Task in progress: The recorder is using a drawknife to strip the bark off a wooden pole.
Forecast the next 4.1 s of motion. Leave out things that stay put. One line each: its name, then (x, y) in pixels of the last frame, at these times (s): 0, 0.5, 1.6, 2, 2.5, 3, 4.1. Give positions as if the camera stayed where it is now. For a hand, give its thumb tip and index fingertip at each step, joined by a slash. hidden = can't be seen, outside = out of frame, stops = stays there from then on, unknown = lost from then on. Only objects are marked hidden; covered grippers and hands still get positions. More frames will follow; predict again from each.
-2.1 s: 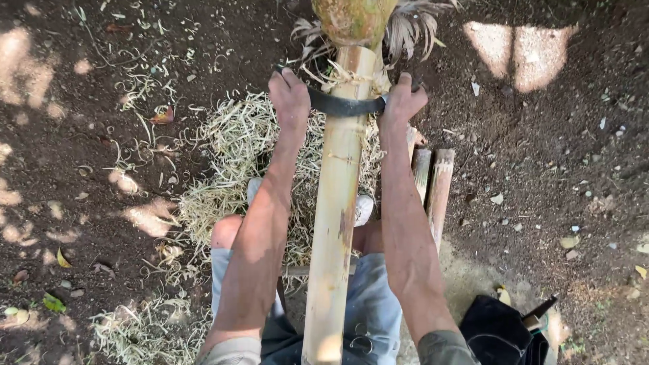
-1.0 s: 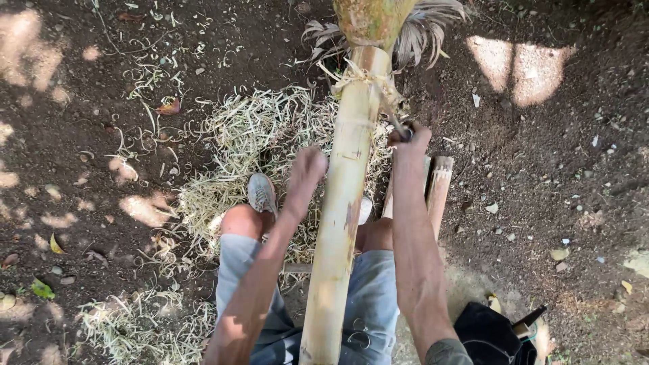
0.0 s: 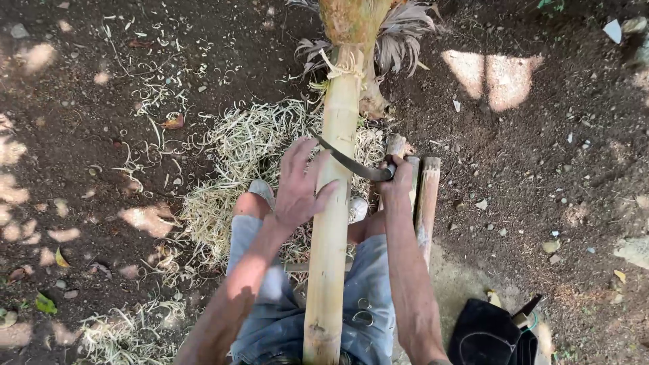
curved dark drawknife: (357, 168) (361, 157) (355, 83) (361, 117) (366, 112) (373, 87) (359, 114)
left hand: (337, 181)/(321, 150) (347, 154)/(343, 142) (330, 80)/(324, 79) (333, 112)/(329, 106) (336, 103)/(335, 102) (348, 75)/(351, 74) (334, 110)/(330, 107)
right hand: (395, 156)/(394, 156) (406, 154)/(400, 157) (366, 90)/(378, 93) (365, 121)/(379, 124) (369, 121)/(380, 123) (375, 97)/(387, 106) (368, 118)/(379, 119)

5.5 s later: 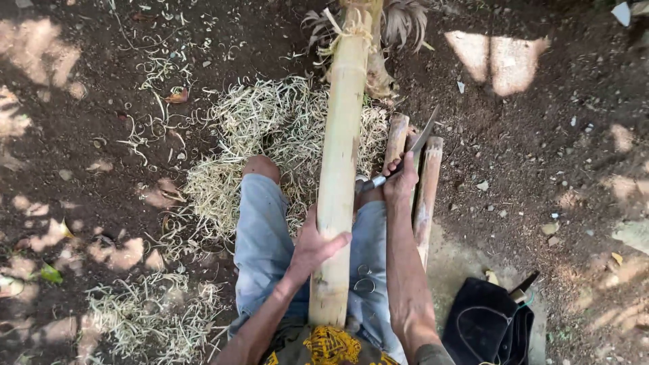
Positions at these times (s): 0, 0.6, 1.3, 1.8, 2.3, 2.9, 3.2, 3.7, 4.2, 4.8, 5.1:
curved dark drawknife: (410, 157) (404, 168) (401, 166) (379, 160) (398, 154) (374, 138) (358, 123) (350, 112) (351, 106) (350, 91) (350, 94)
long pale bamboo pole: (338, 172) (336, 188) (336, 195) (343, 178) stops
left hand: (349, 236)/(331, 205) (331, 242)/(340, 229) (332, 230)/(321, 209) (376, 167)/(370, 154) (312, 144)/(324, 138) (331, 133)/(329, 127) (322, 117)/(325, 126) (314, 96)/(315, 97) (301, 61)/(306, 74) (294, 58)/(308, 70) (294, 62)/(307, 77)
right hand: (413, 152)/(405, 154) (404, 168)/(400, 174) (396, 167)/(394, 178) (372, 168)/(376, 175) (391, 165)/(394, 173) (376, 145)/(383, 146) (373, 132)/(373, 119) (370, 115)/(380, 91) (406, 72)/(409, 72) (411, 49)/(405, 56) (407, 50)/(404, 55)

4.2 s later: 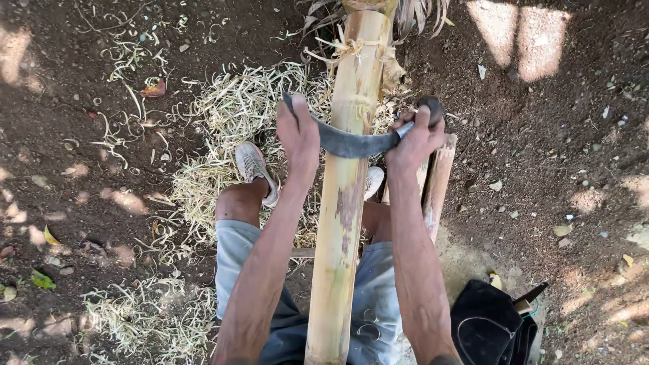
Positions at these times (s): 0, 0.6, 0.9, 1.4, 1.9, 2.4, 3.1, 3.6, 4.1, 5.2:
curved dark drawknife: (357, 146) (356, 123) (356, 124) (358, 126) (358, 139) (363, 108) (356, 129) (358, 105) (362, 84) (358, 94)
left hand: (297, 96)/(303, 109) (289, 82)/(305, 96) (288, 84)/(304, 100) (291, 82)/(305, 98) (294, 98)/(308, 107) (297, 58)/(310, 73) (288, 92)/(300, 103) (287, 63)/(300, 82) (291, 38)/(304, 51) (290, 52)/(303, 69)
right hand: (424, 106)/(427, 103) (432, 76)/(424, 82) (426, 76)/(422, 80) (426, 87)/(420, 94) (423, 92)/(419, 91) (433, 70)/(426, 76) (419, 78)/(417, 80) (425, 62)/(425, 67) (437, 33)/(432, 38) (434, 48)/(436, 51)

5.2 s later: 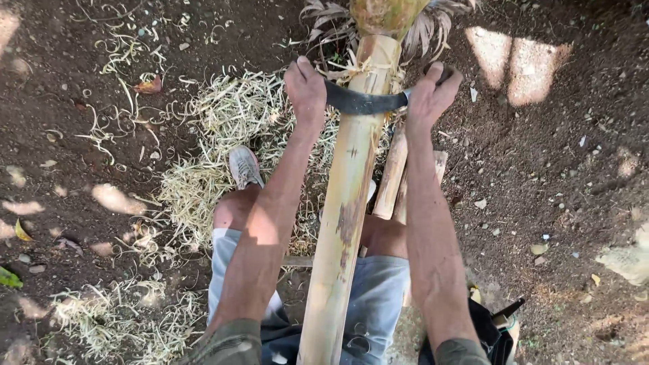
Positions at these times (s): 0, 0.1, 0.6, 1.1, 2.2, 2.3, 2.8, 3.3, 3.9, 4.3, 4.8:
curved dark drawknife: (365, 104) (365, 112) (366, 130) (369, 121) (367, 97) (371, 115) (381, 101) (385, 123) (389, 98) (386, 101) (384, 119)
left hand: (302, 57)/(313, 75) (303, 60)/(313, 77) (306, 86)/(317, 97) (308, 78)/(319, 95) (305, 57)/(314, 73) (308, 73)/(317, 87) (330, 58)/(334, 71) (336, 87)/(340, 92) (330, 51)/(332, 66) (327, 53)/(334, 65) (335, 59)/(340, 74)
right hand: (442, 67)/(442, 70) (436, 65)/(436, 66) (406, 115)/(414, 98) (445, 78)/(443, 82) (435, 68)/(436, 70) (434, 84)/(433, 85) (446, 75)/(445, 76) (453, 89)/(456, 91) (460, 58)/(460, 61) (465, 56)/(466, 58) (447, 92)/(443, 94)

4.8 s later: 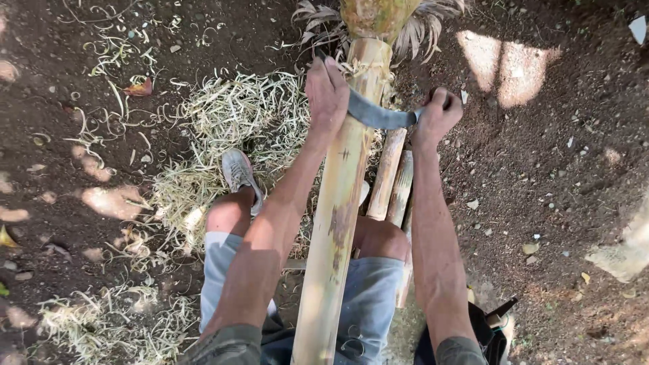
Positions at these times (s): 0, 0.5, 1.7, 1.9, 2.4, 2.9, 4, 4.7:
curved dark drawknife: (380, 119) (353, 199) (362, 148) (363, 160) (360, 158) (364, 113) (354, 134) (354, 133)
left hand: (330, 59)/(335, 74) (311, 153)/(314, 150) (336, 115)/(329, 112) (342, 128)/(337, 125) (308, 104)/(316, 117) (315, 64)/(320, 72) (298, 83)/(304, 90) (303, 80)/(305, 83)
right hand: (443, 91)/(439, 94) (374, 199)/(378, 197) (400, 119)/(439, 105) (418, 112)/(420, 109) (430, 123)/(426, 125) (430, 85)/(425, 90) (422, 106)/(415, 113) (412, 110)/(404, 115)

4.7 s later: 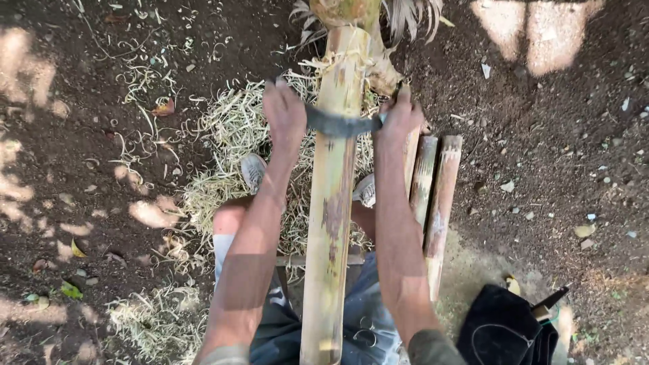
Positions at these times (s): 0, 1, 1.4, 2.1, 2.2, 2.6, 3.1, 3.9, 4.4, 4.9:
curved dark drawknife: (343, 126) (345, 117) (347, 125) (344, 141) (347, 129) (347, 124) (345, 138) (344, 109) (342, 119) (347, 86)
left hand: (280, 82)/(284, 84) (284, 66)/(290, 78) (285, 73)/(293, 87) (293, 88)/(300, 93) (293, 71)/(298, 81) (294, 71)/(301, 80) (289, 87)/(296, 96) (281, 68)/(290, 79) (276, 82)/(284, 90) (281, 43)/(290, 59)
right hand: (403, 93)/(396, 99) (406, 82)/(400, 87) (403, 90)/(399, 92) (399, 114)/(393, 114) (397, 107)/(393, 108) (407, 95)/(398, 95) (410, 109)/(405, 113) (412, 67)/(407, 76) (410, 70)/(408, 77) (417, 44)/(416, 53)

